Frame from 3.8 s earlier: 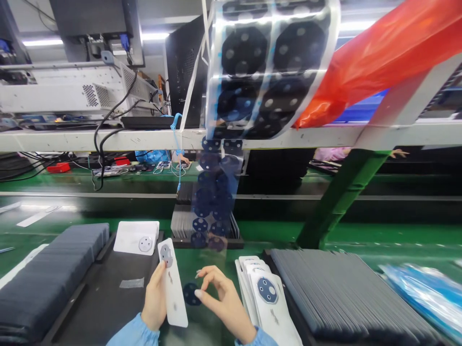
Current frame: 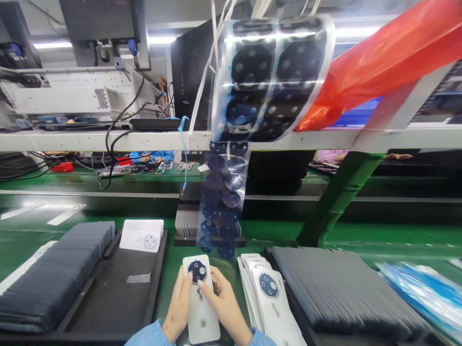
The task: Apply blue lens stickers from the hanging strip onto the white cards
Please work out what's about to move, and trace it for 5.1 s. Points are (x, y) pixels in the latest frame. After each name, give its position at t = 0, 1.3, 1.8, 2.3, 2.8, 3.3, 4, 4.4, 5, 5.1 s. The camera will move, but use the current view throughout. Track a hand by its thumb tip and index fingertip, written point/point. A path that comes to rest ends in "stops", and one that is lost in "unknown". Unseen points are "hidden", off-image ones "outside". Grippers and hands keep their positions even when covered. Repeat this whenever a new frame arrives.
white phone-back card: (200, 299) (272, 304) (274, 307) (277, 310) (282, 315) stops
white phone-back card: (142, 235) (142, 235) (143, 237) (150, 256) (195, 291) (194, 309) (187, 307) (185, 307) (188, 304) (188, 303)
round blue lens sticker: (197, 272) (268, 285) (270, 287) (271, 289) stops
left hand: (191, 271)/(192, 262) (159, 249)/(162, 234) (150, 251)/(147, 234) (152, 225)/(158, 229) (207, 260)/(202, 269) (201, 270)/(202, 282) (194, 265)/(198, 268) stops
right hand: (199, 279)/(199, 270) (264, 308)/(275, 287) unknown

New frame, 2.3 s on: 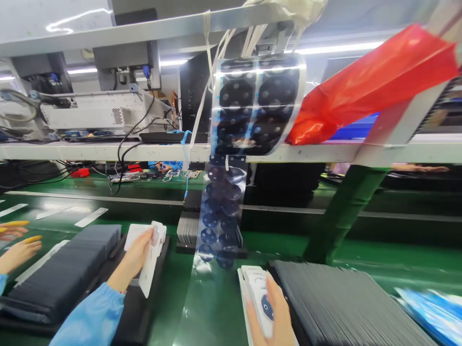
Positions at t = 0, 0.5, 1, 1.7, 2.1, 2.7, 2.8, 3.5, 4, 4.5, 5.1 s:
white phone-back card: (151, 258) (191, 296) (188, 313) (181, 310) (180, 311) (183, 308) (183, 307) (205, 310) (204, 315) stops
clear strip of blue stickers: (219, 221) (220, 215) (219, 212) (219, 216) (219, 216) (215, 215) (214, 215) (220, 214) stops
left hand: (154, 228)/(160, 233) (204, 266)/(200, 275) (198, 275)/(199, 288) (191, 270)/(195, 274) (191, 271)/(196, 276) (192, 269)/(196, 275) (192, 269)/(194, 276) (197, 276)/(203, 278) (201, 282)/(208, 279) stops

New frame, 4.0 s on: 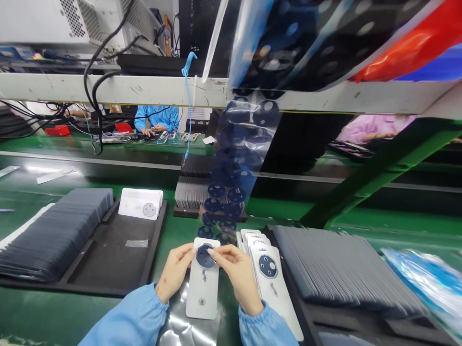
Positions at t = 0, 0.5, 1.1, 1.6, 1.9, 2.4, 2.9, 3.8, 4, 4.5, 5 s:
white phone-back card: (204, 278) (204, 278) (204, 278) (205, 277) (209, 282) (203, 278) (210, 272) (267, 272) (272, 273) (277, 291) (277, 291)
white phone-back card: (141, 204) (141, 204) (141, 204) (141, 204) (141, 204) (141, 204) (141, 204) (139, 204) (140, 204) (183, 271) (179, 278)
round blue lens sticker: (206, 256) (206, 255) (205, 255) (206, 253) (210, 257) (206, 252) (209, 251) hidden hidden (271, 267) (271, 267)
clear strip of blue stickers: (232, 178) (232, 178) (232, 178) (232, 178) (232, 178) (232, 178) (232, 178) (232, 178) (232, 178) (232, 188) (232, 185)
left hand: (201, 249)/(207, 244) (201, 248)/(207, 245) (200, 249)/(206, 246) (204, 253)/(205, 247) (210, 261)/(209, 252) (203, 253)/(202, 245) (203, 253)/(203, 256) (140, 213)/(147, 199) (142, 206)/(142, 202) (191, 244)/(190, 251) (188, 251)/(192, 253)
right hand: (210, 250)/(214, 252) (210, 251)/(214, 252) (209, 250)/(213, 252) (211, 249)/(222, 242) (211, 248)/(213, 247) (203, 257)/(209, 239) (210, 276)/(219, 245) (254, 268)/(263, 245) (243, 256)/(248, 236) (199, 273)/(195, 241) (204, 264)/(195, 264)

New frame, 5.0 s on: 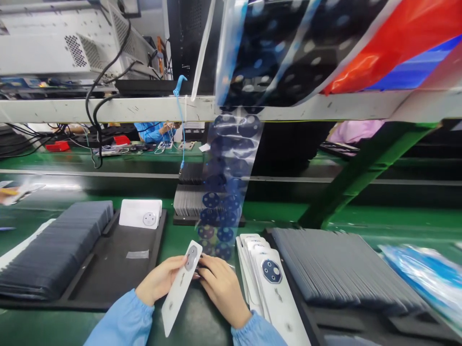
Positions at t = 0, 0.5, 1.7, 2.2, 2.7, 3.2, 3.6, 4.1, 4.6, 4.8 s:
white phone-back card: (181, 287) (181, 283) (193, 277) (206, 288) (206, 289) (206, 290) (206, 290) (208, 291) (203, 285) (205, 287)
round blue lens sticker: hidden (204, 271) (205, 263) (205, 264) (205, 264) (205, 264) (205, 263) (206, 264) (214, 266) (208, 266)
clear strip of blue stickers: (226, 192) (226, 192) (227, 183) stops
left hand: (189, 259)/(193, 261) (188, 255)/(193, 257) (191, 256)/(190, 255) (202, 270)/(201, 260) (202, 270)/(203, 262) (202, 271)/(203, 264) (202, 270)/(202, 264) (203, 269)/(203, 263) (197, 263)/(197, 258) (200, 267)/(200, 261)
right hand: (205, 272)/(196, 272) (199, 272)/(196, 268) (209, 261)/(214, 258) (207, 262)/(212, 260) (208, 262)/(213, 261) (208, 261)/(212, 261) (208, 261)/(213, 260) (209, 263)/(213, 264) (218, 261)/(222, 262) (212, 263)/(217, 263)

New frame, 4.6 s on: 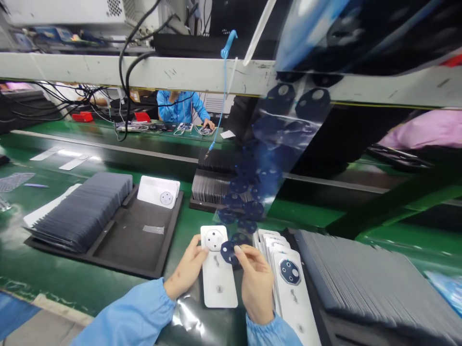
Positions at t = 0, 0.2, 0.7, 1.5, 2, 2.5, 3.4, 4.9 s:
left hand: (213, 246)/(211, 241) (217, 251)/(215, 245) (219, 254)/(218, 248) (217, 255)/(219, 245) (218, 255)/(219, 246) (218, 255)/(218, 245) (219, 255)/(218, 249) (217, 252)/(215, 245)
right hand: (236, 248)/(239, 250) (229, 248)/(233, 249) (227, 249)/(230, 250) (228, 248)/(230, 249) (228, 247)/(230, 249) (226, 248)/(229, 249) (226, 248)/(227, 252) (228, 250)/(231, 252)

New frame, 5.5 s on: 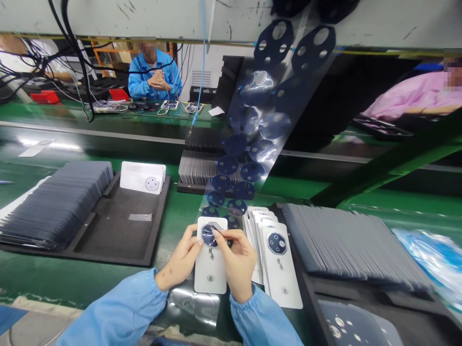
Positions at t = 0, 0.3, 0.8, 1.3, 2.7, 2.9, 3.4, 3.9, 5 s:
white phone-back card: (211, 256) (211, 255) (209, 256) (211, 258) (213, 264) (214, 268) (215, 276) (216, 271) (209, 272)
round blue lens sticker: (212, 235) (211, 234) (211, 234) (208, 235) (213, 240) (214, 243) (215, 244) (216, 245) (208, 244)
left hand: (206, 238)/(206, 230) (206, 239)/(205, 230) (205, 239)/(205, 230) (208, 239)/(201, 237) (211, 249)/(210, 233) (211, 253)/(210, 234) (211, 254)/(211, 235) (211, 254)/(212, 237) (208, 248)/(205, 238)
right hand: (216, 233)/(220, 236) (216, 233)/(219, 235) (215, 233)/(218, 236) (210, 234)/(214, 235) (206, 244)/(214, 231) (209, 251)/(215, 236) (222, 251)/(215, 233) (219, 236)/(221, 238) (217, 247)/(215, 228)

